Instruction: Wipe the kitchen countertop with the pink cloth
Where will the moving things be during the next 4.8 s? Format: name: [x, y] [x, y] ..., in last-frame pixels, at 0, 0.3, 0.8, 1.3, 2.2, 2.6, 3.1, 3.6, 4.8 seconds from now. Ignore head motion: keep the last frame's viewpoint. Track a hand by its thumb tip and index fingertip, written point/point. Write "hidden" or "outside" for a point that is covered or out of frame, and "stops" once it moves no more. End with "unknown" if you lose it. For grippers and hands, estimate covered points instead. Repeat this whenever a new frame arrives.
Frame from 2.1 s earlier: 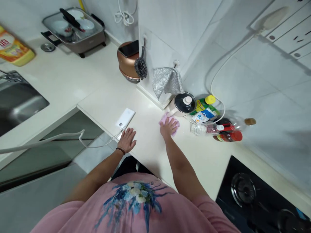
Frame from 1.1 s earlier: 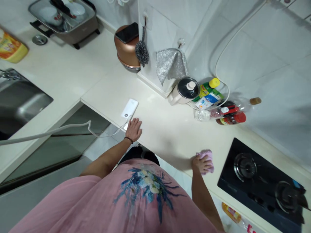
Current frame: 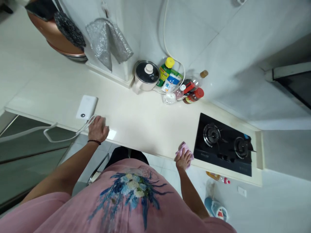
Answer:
pink cloth: [185, 153] [188, 142] [194, 115] [157, 124] [135, 128] [164, 134] [132, 99] [141, 116] [165, 144]
left hand: [107, 127]/[105, 118] [107, 127]/[104, 118] [108, 127]/[104, 118] [108, 127]/[104, 118] [107, 127]/[106, 118] [107, 127]/[106, 118] [108, 127]/[106, 118] [108, 127]/[105, 117] [102, 136]/[105, 126]
right hand: [180, 153]/[184, 150] [181, 141]/[187, 138] [188, 114]/[194, 112] [151, 128]/[153, 120] [127, 135]/[131, 125] [158, 135]/[163, 129] [124, 101]/[130, 95] [134, 120]/[137, 113] [159, 148]/[162, 141]

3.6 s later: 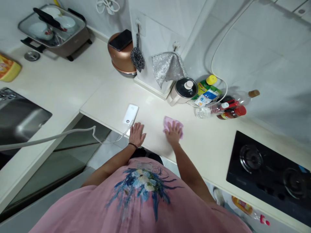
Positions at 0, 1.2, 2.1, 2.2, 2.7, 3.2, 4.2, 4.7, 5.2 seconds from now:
pink cloth: [173, 127] [194, 159] [189, 135] [205, 139] [211, 140] [186, 114] [216, 129] [226, 146] [206, 154]
left hand: [144, 134]/[143, 125] [140, 142]/[142, 133] [144, 133]/[142, 124] [144, 133]/[142, 124] [144, 132]/[142, 125] [144, 133]/[142, 125] [144, 133]/[143, 125] [144, 133]/[143, 125] [146, 134]/[145, 126]
right hand: [166, 131]/[169, 124] [188, 162]/[191, 155] [181, 138]/[183, 131] [196, 139]/[199, 134] [203, 138]/[208, 134] [179, 113]/[183, 108] [209, 128]/[213, 123] [219, 143]/[224, 140] [198, 151]/[205, 148]

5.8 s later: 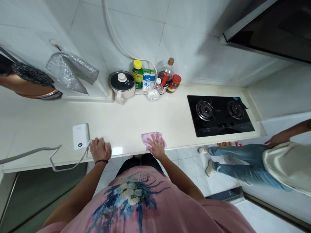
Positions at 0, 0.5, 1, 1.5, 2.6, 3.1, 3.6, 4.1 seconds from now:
pink cloth: [153, 140] [186, 138] [186, 115] [169, 101] [147, 120] [135, 113] [122, 128] [119, 130]
right hand: [148, 148]/[148, 139] [180, 140]/[184, 135] [180, 115]/[184, 111] [163, 103]/[166, 97] [143, 127]/[142, 119] [132, 121]/[132, 113] [120, 136]/[117, 129] [115, 140]/[114, 130]

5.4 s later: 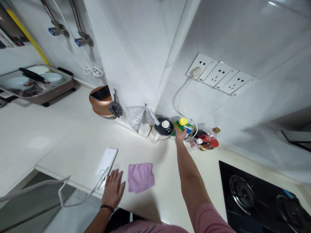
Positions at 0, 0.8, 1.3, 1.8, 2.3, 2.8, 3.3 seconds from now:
pink cloth: [141, 177] [141, 177] [141, 177] [141, 177] [157, 156] [167, 149] [159, 146]
green bottle with yellow cap: [180, 126] [183, 145] [214, 176] stops
right hand: [177, 127]/[181, 127] [180, 146]/[184, 145] [210, 174]/[214, 176] unknown

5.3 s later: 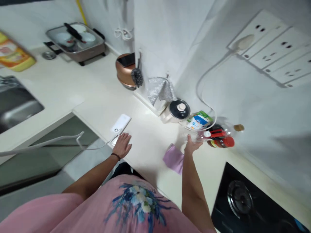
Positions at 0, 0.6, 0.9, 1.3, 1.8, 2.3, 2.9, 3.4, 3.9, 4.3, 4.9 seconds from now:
pink cloth: [173, 159] [173, 159] [173, 159] [173, 159] [173, 159] [174, 156] [146, 158] [146, 123] [168, 168] [174, 131] [198, 148]
clear plastic bottle with white cap: hidden [154, 168] [153, 173] [182, 175] [213, 179] [215, 181] stops

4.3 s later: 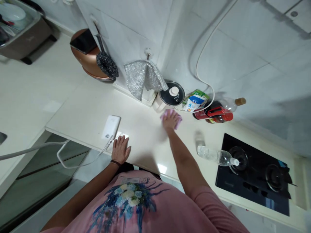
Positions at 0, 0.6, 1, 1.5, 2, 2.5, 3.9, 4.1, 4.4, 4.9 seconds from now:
pink cloth: [171, 118] [198, 129] [184, 140] [173, 156] [154, 129] [186, 166] [185, 164] stops
dark sauce bottle with red handle: [208, 112] [208, 112] [208, 112] [208, 112] [208, 112] [208, 112] [200, 108] stops
sauce jar with red lid: [221, 118] [221, 118] [221, 118] [221, 118] [221, 118] [221, 118] [221, 118] [221, 118] [220, 117] [215, 113]
right hand: [166, 117]/[169, 111] [192, 126]/[195, 121] [177, 139]/[180, 132] [167, 157]/[167, 149] [147, 131]/[148, 123] [179, 162]/[182, 155] [194, 113]/[207, 111] [200, 117]/[209, 117] [211, 119]/[220, 121] [198, 124]/[208, 122]

